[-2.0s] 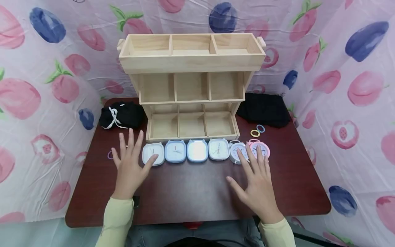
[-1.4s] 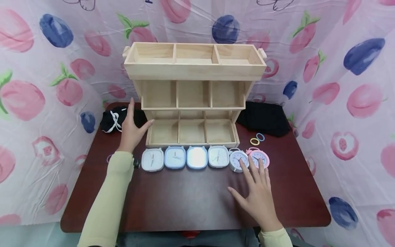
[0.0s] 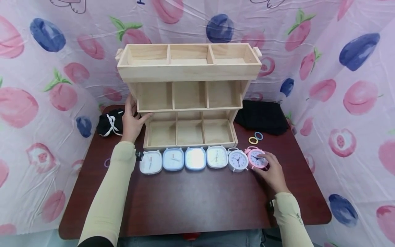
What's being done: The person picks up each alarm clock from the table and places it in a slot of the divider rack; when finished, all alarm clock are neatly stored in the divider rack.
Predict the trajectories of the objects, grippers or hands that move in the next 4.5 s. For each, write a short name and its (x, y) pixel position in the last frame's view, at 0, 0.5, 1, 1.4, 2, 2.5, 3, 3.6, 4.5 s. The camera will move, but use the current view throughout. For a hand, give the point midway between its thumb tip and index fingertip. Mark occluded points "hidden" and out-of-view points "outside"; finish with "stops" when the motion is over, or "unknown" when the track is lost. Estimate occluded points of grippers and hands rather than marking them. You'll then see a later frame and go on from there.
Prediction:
pink round alarm clock: (257, 158) (260, 151) (230, 136) (219, 132) stops
right hand: (259, 163) (262, 155) (235, 141) (222, 134) (220, 139) (230, 144) (238, 162) (240, 163) (246, 161)

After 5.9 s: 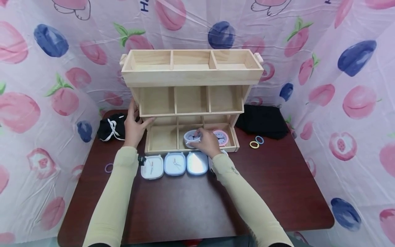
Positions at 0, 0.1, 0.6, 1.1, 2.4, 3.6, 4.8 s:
white square alarm clock: (218, 161) (218, 161) (218, 161) (218, 161) (218, 161) (212, 156) (162, 139)
right hand: (196, 140) (195, 140) (196, 145) (215, 153) (222, 167) (216, 159) (166, 143)

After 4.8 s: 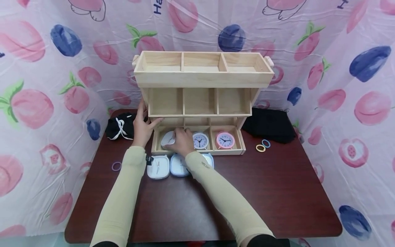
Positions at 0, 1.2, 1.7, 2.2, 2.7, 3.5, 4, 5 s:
blue square alarm clock: (206, 162) (206, 162) (206, 162) (203, 169) (203, 176) (225, 134) (236, 100) (234, 101)
right hand: (173, 143) (210, 162) (211, 167) (211, 169) (209, 177) (233, 142) (242, 108) (232, 112)

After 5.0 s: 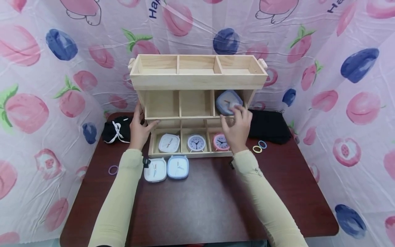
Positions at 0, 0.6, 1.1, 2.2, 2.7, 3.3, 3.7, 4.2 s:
blue square alarm clock: (178, 167) (178, 167) (178, 167) (183, 176) (186, 161) (197, 103) stops
right hand: (227, 114) (186, 166) (184, 167) (188, 176) (193, 166) (202, 111) (199, 110) (193, 123)

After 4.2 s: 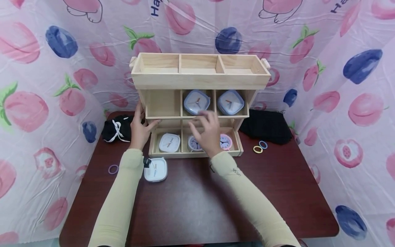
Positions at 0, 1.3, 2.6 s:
white square alarm clock: (156, 169) (155, 170) (178, 142)
right hand: (194, 122) (163, 169) (187, 149)

